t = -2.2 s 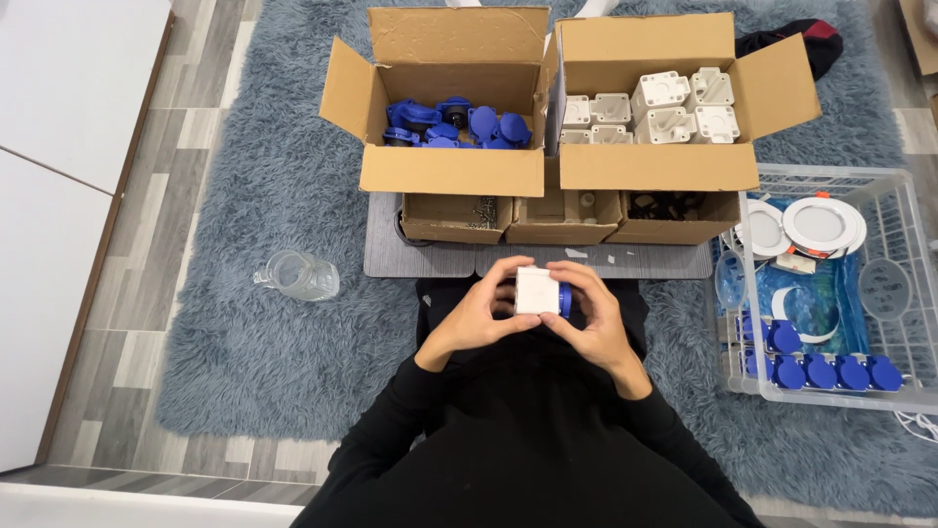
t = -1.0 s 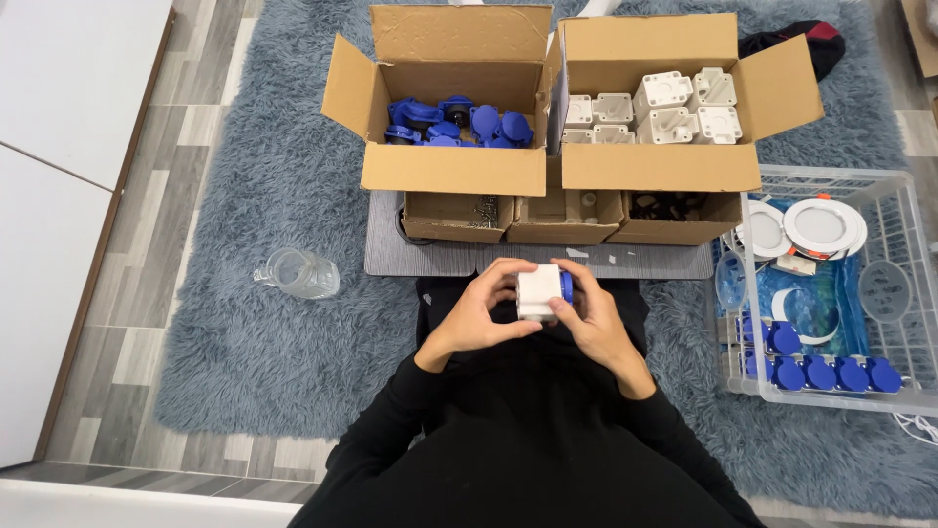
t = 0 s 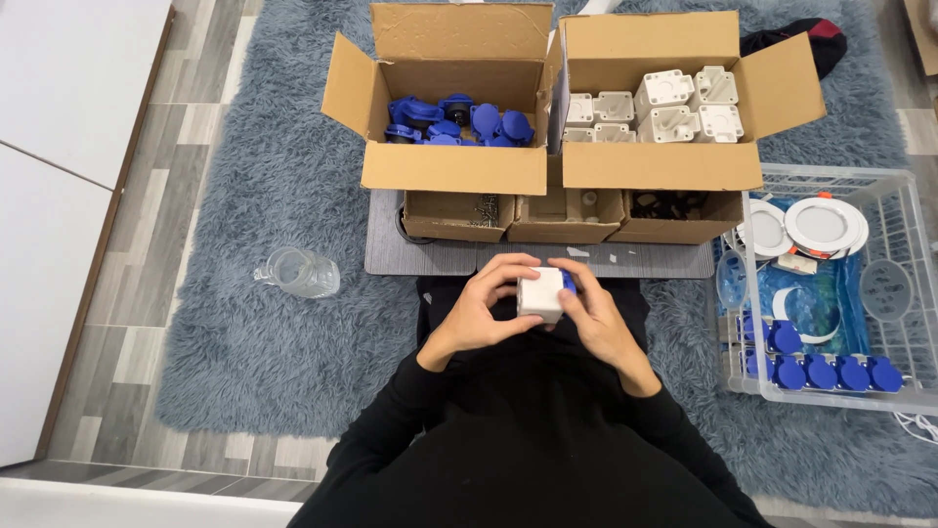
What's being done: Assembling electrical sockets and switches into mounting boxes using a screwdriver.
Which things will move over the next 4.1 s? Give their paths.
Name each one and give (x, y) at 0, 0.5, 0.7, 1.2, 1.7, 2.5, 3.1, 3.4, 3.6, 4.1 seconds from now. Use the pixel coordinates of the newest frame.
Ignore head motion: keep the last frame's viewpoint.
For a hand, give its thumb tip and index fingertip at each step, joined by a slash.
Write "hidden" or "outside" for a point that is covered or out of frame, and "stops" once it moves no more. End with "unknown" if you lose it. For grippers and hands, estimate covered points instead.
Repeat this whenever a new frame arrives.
assembled white box with blue socket: (544, 292) (590, 293) (737, 282) (865, 335) (821, 339) (813, 348) (809, 343) (814, 340) (806, 340) (805, 342)
left hand: (541, 321)/(539, 274) (531, 297)/(530, 262) (540, 292)/(536, 263) (547, 295)/(546, 275) (526, 299)/(524, 279) (501, 241)/(505, 216) (462, 132)/(459, 113) (460, 144)/(449, 106) (471, 149)/(463, 111) (490, 151)/(490, 117)
right hand: (562, 293)/(553, 260) (592, 315)/(602, 271) (729, 310)/(768, 264) (855, 345)/(876, 327) (809, 344)/(813, 327) (814, 326)/(828, 313) (798, 337)/(804, 331) (803, 335)/(806, 329) (796, 331)/(797, 328) (841, 265)/(853, 264)

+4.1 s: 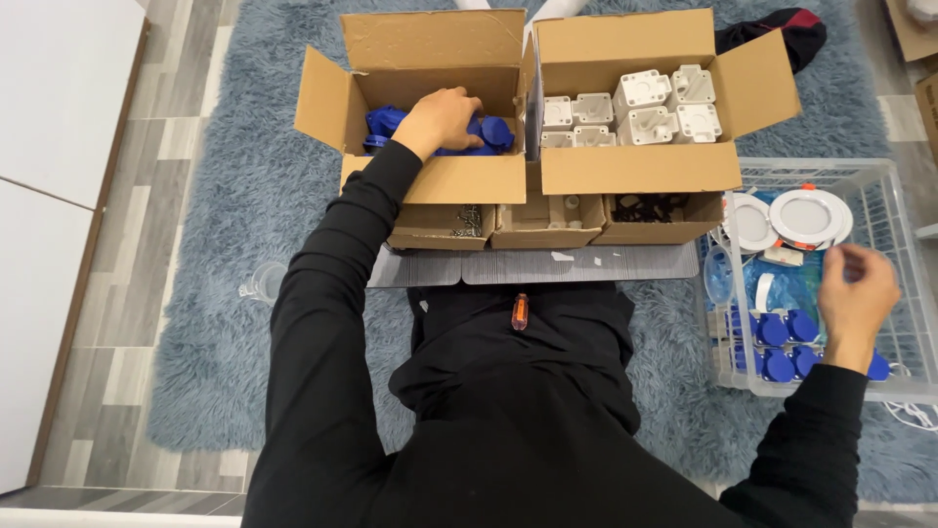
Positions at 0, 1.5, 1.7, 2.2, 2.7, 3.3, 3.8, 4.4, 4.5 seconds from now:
blue socket with black back: (475, 126) (510, 289) (514, 295) (511, 276) (516, 271) (517, 274) (523, 262) stops
black rubber gasket: hidden hidden hidden (631, 211) (621, 268) (571, 282) (543, 287) (535, 287) (532, 285)
left hand: (477, 143)/(476, 108) (503, 307)/(518, 291) (508, 304)/(522, 294) (517, 295)/(522, 283) (527, 290)/(525, 280) (528, 290)/(517, 273) (523, 296)/(515, 278) (520, 289)/(522, 291) (518, 286)/(521, 287)
right hand: (833, 250)/(844, 249) (619, 207)/(642, 222) (614, 204)/(637, 214) (638, 224)/(645, 209) (631, 262)/(633, 250) (588, 284)/(587, 272) (560, 290)/(559, 282) (549, 294)/(549, 287) (545, 291)/(546, 284)

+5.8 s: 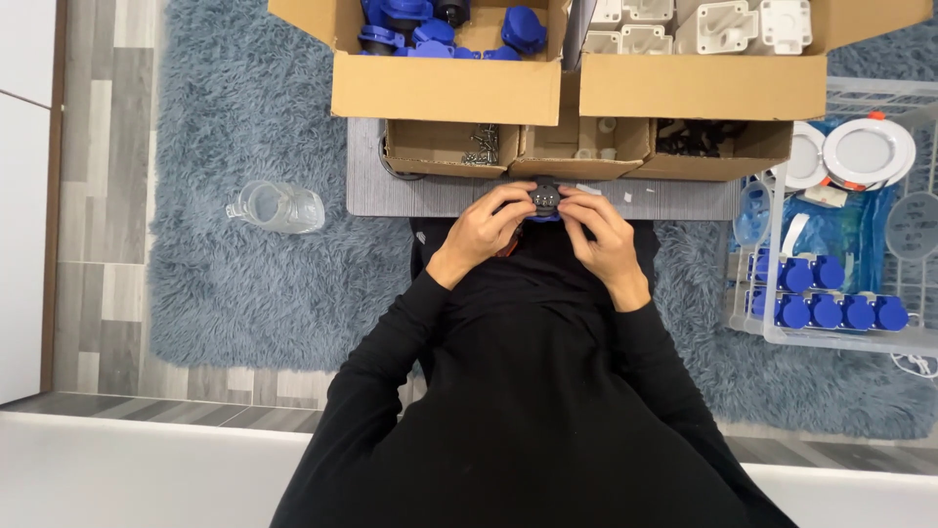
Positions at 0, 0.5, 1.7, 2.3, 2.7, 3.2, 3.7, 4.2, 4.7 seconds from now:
black rubber gasket: (545, 198) (545, 200) (543, 205) (541, 209) (539, 212) (544, 211) (544, 212) (544, 219) (546, 209)
left hand: (531, 206)/(538, 203) (534, 208)/(535, 206) (541, 229)/(526, 196) (537, 230)/(525, 195) (536, 231)/(523, 196) (537, 229)/(533, 196) (543, 227)/(537, 195) (529, 209)/(533, 198) (528, 219)/(534, 173)
right hand: (560, 206)/(558, 203) (559, 212)/(557, 206) (561, 221)/(556, 221) (567, 226)/(563, 214) (557, 204)/(559, 199) (559, 197)/(562, 195) (561, 203)/(562, 200) (559, 204)/(562, 203) (598, 170)/(596, 176)

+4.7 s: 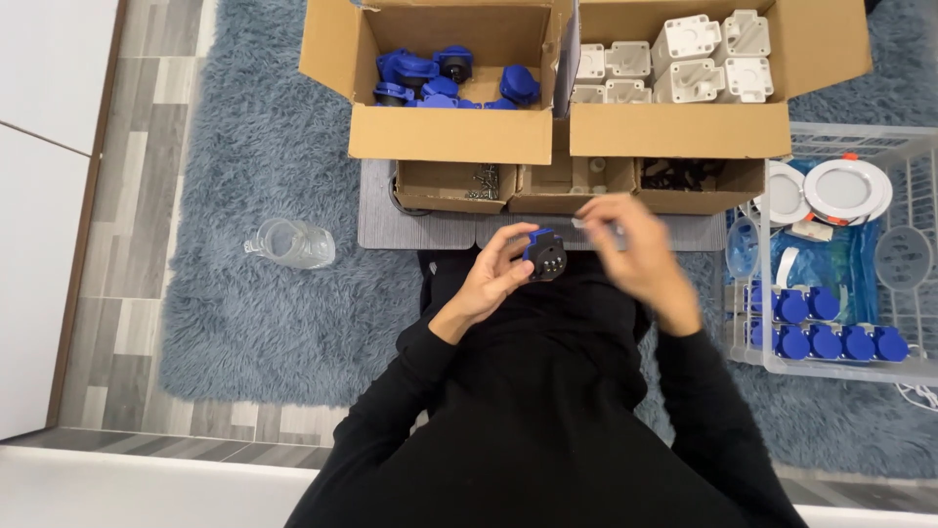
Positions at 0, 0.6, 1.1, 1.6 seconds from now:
blue socket with black back: (545, 255) (525, 251) (528, 251) (512, 246)
black rubber gasket: (547, 255) (528, 251) (532, 251) (521, 249)
white mounting box: (692, 81) (701, 81) (729, 102) (556, 263)
left hand: (531, 264)/(535, 224) (523, 272)/(518, 232) (527, 276)/(522, 234) (522, 264)/(512, 222)
right hand: (590, 219)/(590, 224) (669, 98)/(683, 114) (706, 122)/(741, 84) (556, 281)/(569, 251)

